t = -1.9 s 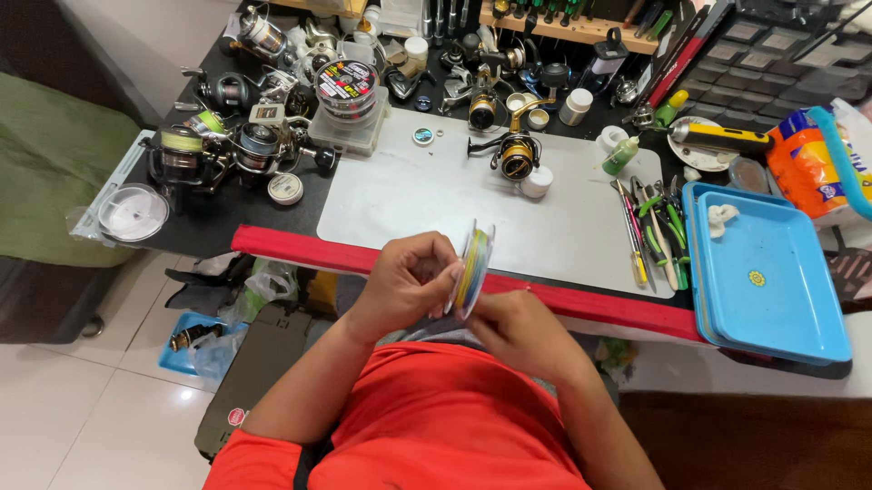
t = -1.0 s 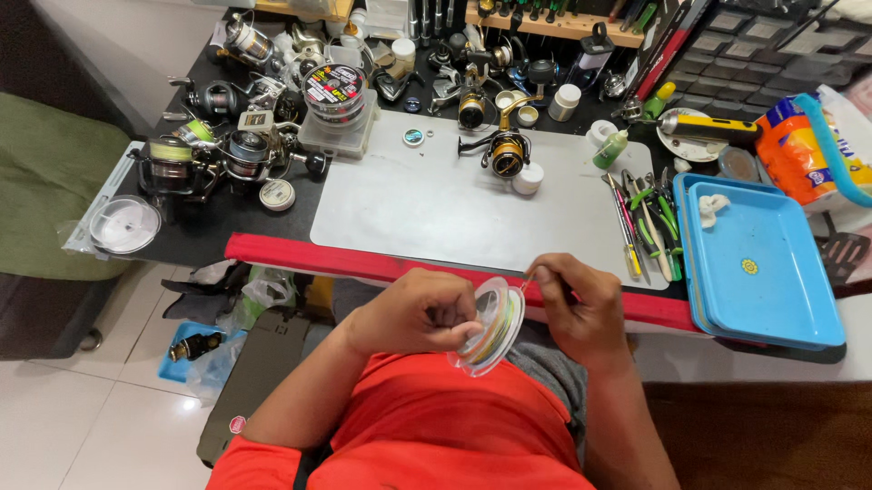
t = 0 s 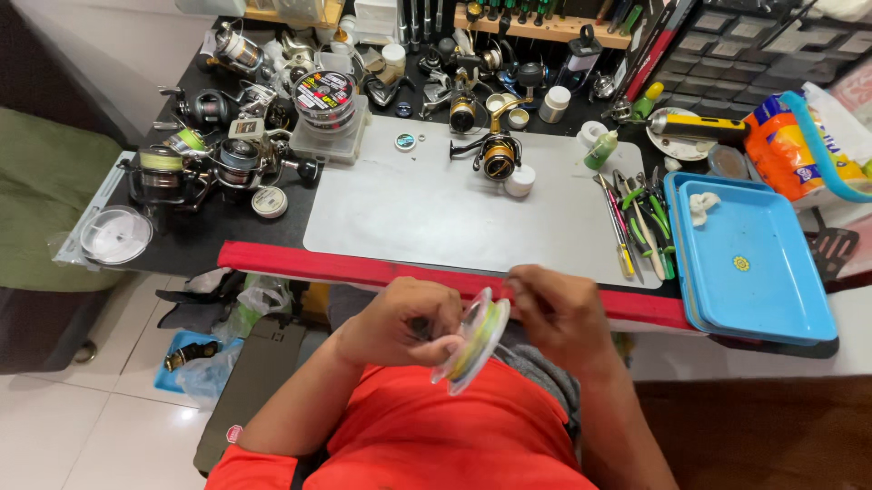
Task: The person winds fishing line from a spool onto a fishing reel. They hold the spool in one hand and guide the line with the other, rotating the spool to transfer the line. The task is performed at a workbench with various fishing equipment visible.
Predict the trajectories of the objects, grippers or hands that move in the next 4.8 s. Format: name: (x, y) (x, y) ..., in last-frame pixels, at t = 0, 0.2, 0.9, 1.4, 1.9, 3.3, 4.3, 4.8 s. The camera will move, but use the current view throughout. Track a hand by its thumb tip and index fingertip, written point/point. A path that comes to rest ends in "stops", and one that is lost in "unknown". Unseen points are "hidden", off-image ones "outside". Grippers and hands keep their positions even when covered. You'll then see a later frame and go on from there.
clear plastic spool of multicolored fishing line: (473, 340) (459, 271) (482, 333) (483, 333) (481, 329) (483, 335) (521, 317) (501, 319)
left hand: (461, 346)/(443, 339) (451, 276)/(441, 281) (470, 337)/(459, 330) (474, 336)/(461, 332) (473, 334)/(454, 332) (477, 337)/(459, 335) (507, 323)/(520, 321) (491, 322)/(489, 332)
right hand: (512, 289)/(510, 281) (457, 368)/(460, 376) (533, 287)/(518, 288) (532, 275)/(520, 274) (521, 277)/(509, 275) (526, 276)/(516, 276) (574, 279)/(550, 282) (543, 244)/(529, 253)

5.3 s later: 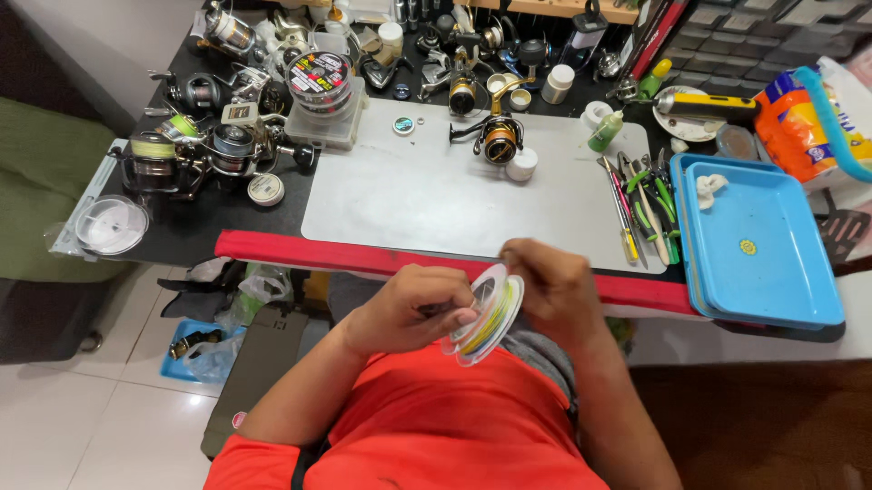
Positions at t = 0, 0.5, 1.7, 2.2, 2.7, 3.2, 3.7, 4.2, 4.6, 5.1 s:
clear plastic spool of multicolored fishing line: (486, 314) (487, 302) (468, 266) (473, 276) (478, 303) (484, 326) (477, 343) (476, 344) (477, 321) (473, 334)
left hand: (471, 317)/(466, 319) (470, 304)/(461, 317) (461, 267)/(456, 279) (462, 279)/(462, 290) (465, 303)/(462, 309) (475, 326)/(468, 332) (469, 340)/(465, 344) (463, 347)/(456, 347) (464, 328)/(457, 328) (459, 338)/(453, 338)
right hand: (510, 264)/(504, 261) (510, 252)/(502, 253) (471, 370)/(479, 378) (487, 357)/(486, 365) (518, 330)/(505, 333) (533, 297)/(517, 300) (528, 295)/(513, 294) (524, 284)/(513, 284) (531, 314)/(520, 323) (536, 305)/(525, 315)

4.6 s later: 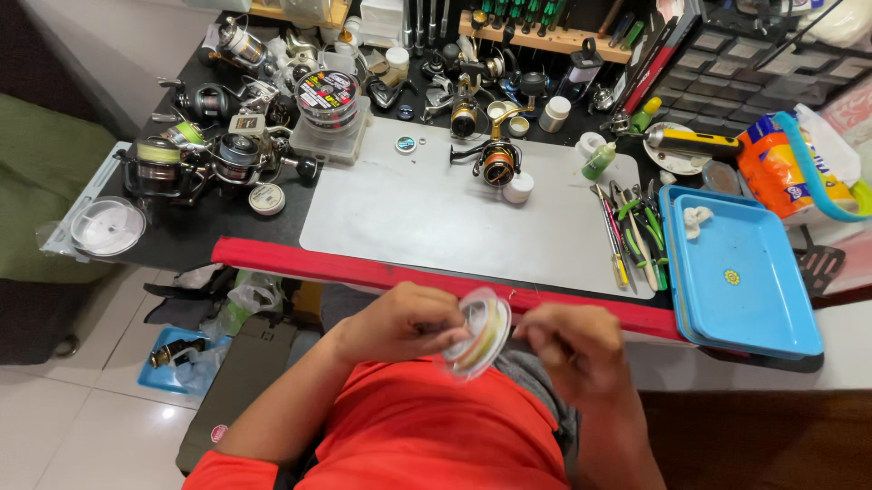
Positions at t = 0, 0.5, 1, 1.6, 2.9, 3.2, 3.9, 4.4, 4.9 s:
clear plastic spool of multicolored fishing line: (478, 333) (474, 346) (473, 349) (459, 339) (472, 328) (449, 297) (472, 354) stops
left hand: (465, 339)/(459, 340) (461, 349)/(454, 350) (461, 351)/(456, 352) (443, 343)/(440, 345) (462, 331)/(454, 335) (439, 297)/(438, 308) (459, 353)/(450, 356) stops
right hand: (532, 328)/(521, 336) (537, 319)/(526, 330) (531, 308)/(517, 321) (475, 325)/(472, 323) (519, 332)/(504, 330) (440, 371)/(445, 377) (529, 315)/(516, 321) (524, 311)/(514, 316) (536, 309)/(522, 307)

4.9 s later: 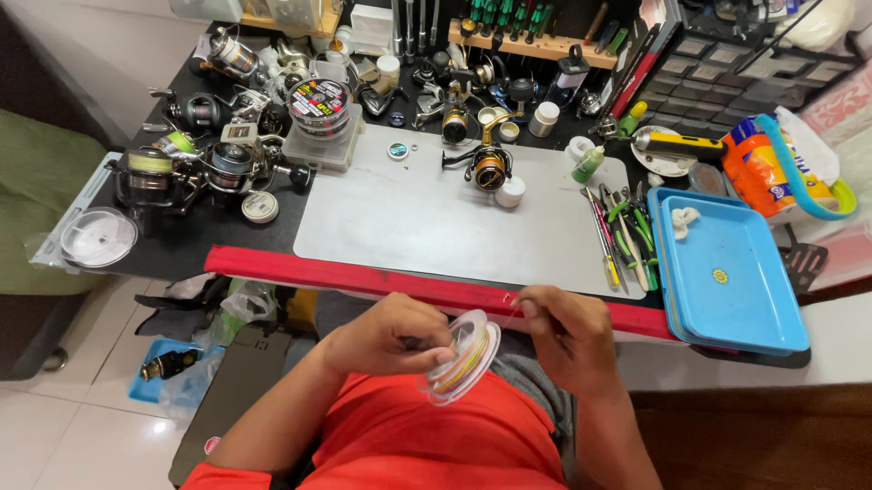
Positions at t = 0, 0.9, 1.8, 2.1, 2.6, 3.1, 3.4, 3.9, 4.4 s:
clear plastic spool of multicolored fishing line: (463, 358) (462, 334) (455, 299) (451, 305) (437, 285) (439, 286) (457, 350) (449, 338) (446, 319)
left hand: (454, 354)/(449, 361) (454, 331)/(445, 340) (448, 301)/(441, 313) (440, 306)/(439, 317) (428, 281)/(427, 304) (431, 286)/(430, 307) (453, 349)/(446, 356) (435, 340)/(436, 348) (444, 321)/(435, 338)
right hand: (529, 310)/(514, 309) (507, 314)/(494, 322) (482, 353)/(473, 359) (442, 348)/(443, 350) (436, 354)/(441, 359) (434, 378)/(438, 379) (503, 301)/(489, 301) (481, 312)/(482, 319) (458, 334)/(460, 335)

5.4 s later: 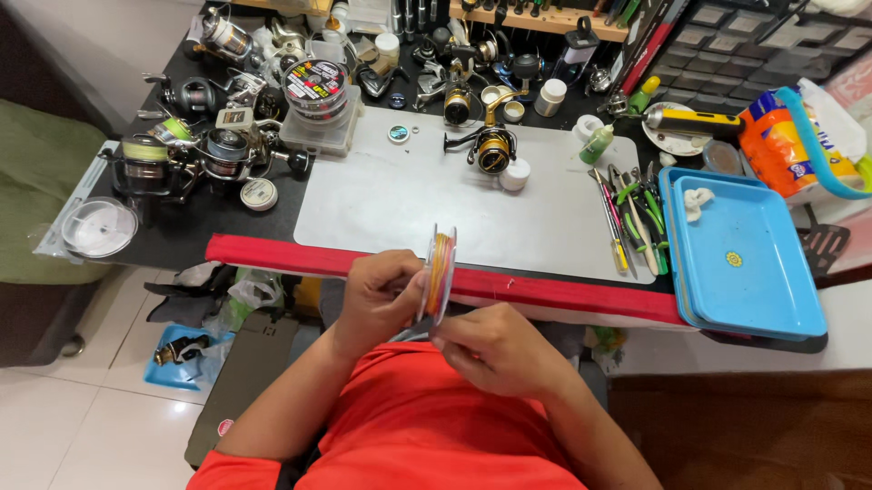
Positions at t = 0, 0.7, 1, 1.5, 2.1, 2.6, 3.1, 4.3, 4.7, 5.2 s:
clear plastic spool of multicolored fishing line: (439, 275) (451, 342) (451, 279) (455, 305) (447, 345) (424, 323) (415, 307) (454, 355) (454, 329) (452, 349)
left hand: (430, 273)/(427, 295) (443, 340)/(423, 349) (442, 279)/(437, 291) (447, 306)/(439, 315) (446, 343)/(432, 354) (423, 326)/(426, 340) (422, 310)/(417, 322) (450, 351)/(437, 359) (447, 327)/(434, 336) (442, 349)/(428, 353)
right hand: (440, 344)/(431, 342) (514, 288)/(502, 292) (470, 348)/(461, 356) (490, 332)/(474, 332) (504, 297)/(490, 299) (464, 323)/(458, 326) (442, 344)/(443, 352) (520, 310)/(503, 311) (500, 338)/(489, 340) (514, 311)/(503, 318)

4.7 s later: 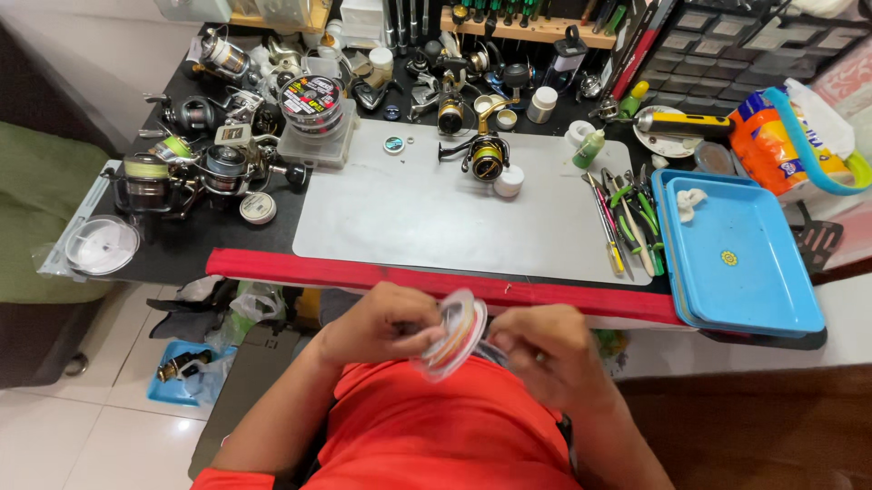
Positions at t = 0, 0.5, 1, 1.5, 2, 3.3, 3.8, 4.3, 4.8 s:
clear plastic spool of multicolored fishing line: (454, 335) (452, 354) (449, 365) (427, 359) (413, 323) (445, 350) (433, 327) (418, 302) (429, 281)
left hand: (446, 333)/(434, 342) (442, 354)/(428, 358) (433, 366)/(427, 366) (424, 360)/(417, 365) (420, 330)/(415, 340) (429, 347)/(430, 355) (429, 327)/(429, 345) (418, 301)/(415, 318) (418, 282)/(421, 302)
right hand: (498, 342)/(488, 345) (511, 315)/(501, 322) (499, 310)/(493, 314) (467, 327)/(459, 321) (453, 338)/(450, 335) (499, 296)/(493, 297) (469, 322)/(466, 318) (439, 350)/(447, 358) (441, 364)/(441, 370)

